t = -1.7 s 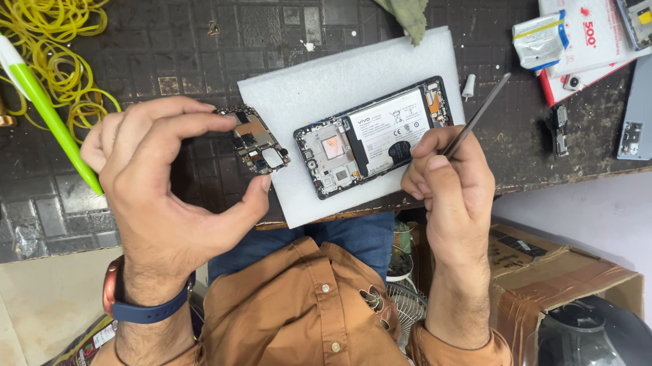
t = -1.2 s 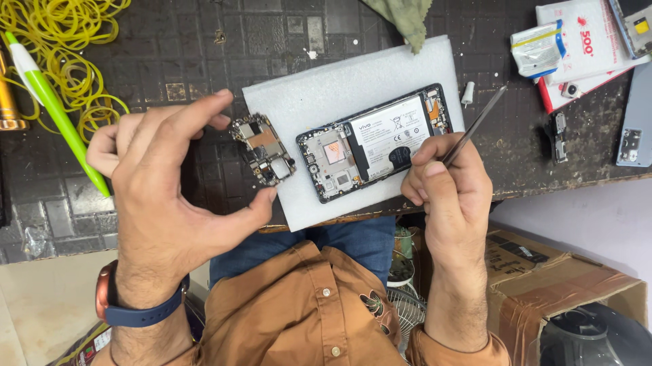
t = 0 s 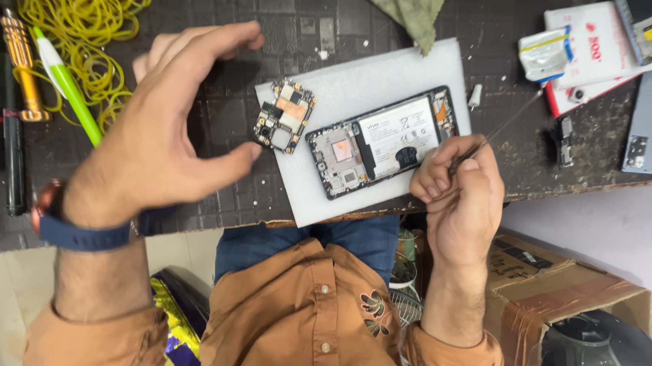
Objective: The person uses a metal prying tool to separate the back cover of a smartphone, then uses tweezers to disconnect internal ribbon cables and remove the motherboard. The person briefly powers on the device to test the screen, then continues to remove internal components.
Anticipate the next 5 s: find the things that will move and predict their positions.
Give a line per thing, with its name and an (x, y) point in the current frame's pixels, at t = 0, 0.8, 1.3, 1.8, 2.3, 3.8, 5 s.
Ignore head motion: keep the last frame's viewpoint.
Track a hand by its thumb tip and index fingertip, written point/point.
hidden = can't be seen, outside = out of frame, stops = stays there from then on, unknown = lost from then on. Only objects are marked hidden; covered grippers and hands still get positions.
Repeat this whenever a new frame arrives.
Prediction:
metal tweezers: (491, 135) (499, 209) (446, 207) (469, 199) (453, 213) (437, 200) (424, 205)
left hand: (253, 154)/(253, 34) (341, 198)/(340, 170) (343, 188)/(335, 176) (343, 192)/(333, 181) (343, 193)/(336, 183) (340, 188)/(347, 180) (342, 192)/(347, 178)
right hand: (466, 162)/(445, 162) (457, 220)/(457, 201) (415, 225)/(425, 207) (423, 212)/(439, 204) (406, 202)/(424, 200) (393, 187)/(411, 185) (386, 181)/(409, 186)

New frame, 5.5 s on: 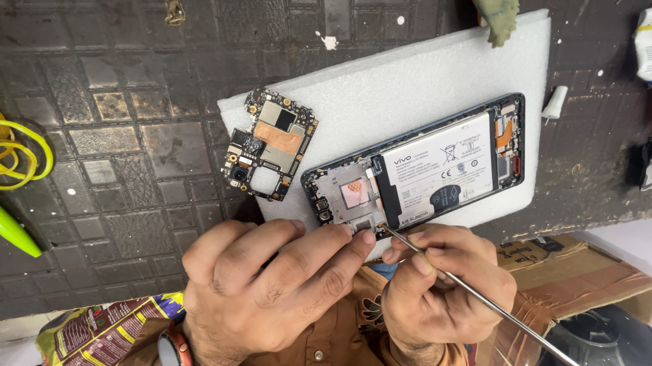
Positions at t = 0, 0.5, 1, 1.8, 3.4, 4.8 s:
metal tweezers: (481, 298) (477, 300) (481, 299) (491, 297) (437, 283) (481, 304)
right hand: (424, 249)/(453, 248) (425, 249)/(453, 251) (420, 246)/(448, 245) (429, 252)/(453, 249) (426, 271)/(457, 278) (420, 247)/(444, 243)

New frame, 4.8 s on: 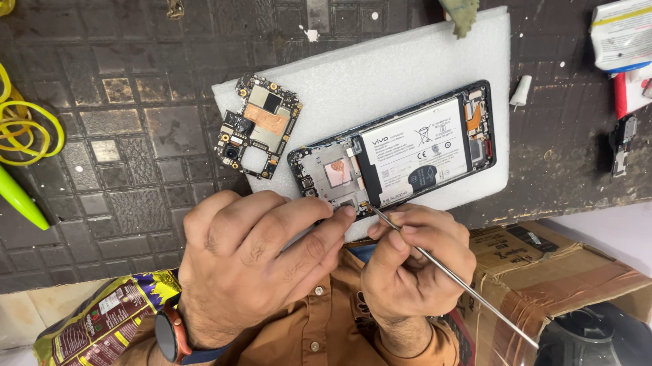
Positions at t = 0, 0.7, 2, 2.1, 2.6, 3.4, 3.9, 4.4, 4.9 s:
metal tweezers: (455, 279) (459, 268) (456, 267) (456, 266) (459, 268) (472, 256) (500, 227) (398, 164) (377, 169)
left hand: (342, 229)/(347, 213) (341, 227)/(348, 211) (341, 226)/(348, 212) (339, 226)/(347, 211) (341, 228)/(348, 212) (339, 228)/(351, 207) (334, 230)/(330, 219) (318, 240)/(320, 255) (319, 240)/(315, 254)
right hand: (397, 227)/(420, 224) (399, 222)/(419, 217) (397, 222)/(417, 215) (397, 220)/(417, 214) (395, 218)/(415, 214) (422, 229)/(437, 220) (410, 218)/(419, 200) (369, 203)/(381, 179) (366, 203)/(387, 182)

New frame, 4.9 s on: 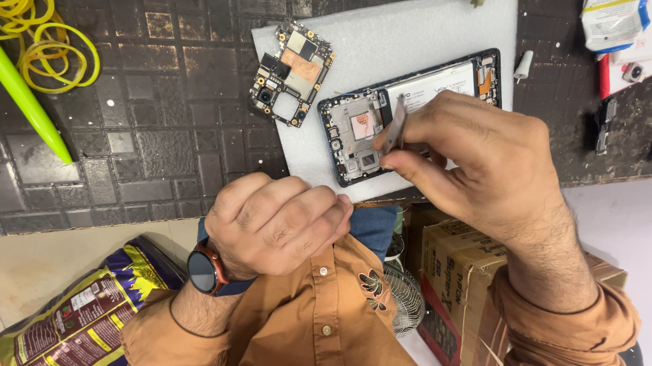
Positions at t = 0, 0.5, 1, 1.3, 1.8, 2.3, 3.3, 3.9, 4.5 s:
metal tweezers: (393, 128) (341, 157) (292, 163) (295, 157) (296, 130) (382, 144) (563, 172) (562, 172) (552, 173)
left hand: (337, 198)/(333, 209) (338, 198)/(338, 201) (345, 193)/(343, 198) (345, 192)/(338, 201) (340, 190)/(334, 202) (353, 188)/(348, 189) (373, 167)/(383, 157) (376, 165)/(365, 156) (376, 164)/(363, 154)
right hand: (383, 160)/(402, 140) (374, 176)/(382, 148) (399, 162)/(391, 147) (361, 177)/(359, 149) (353, 158)/(351, 137) (422, 117)/(429, 99) (524, 190)/(507, 181) stops

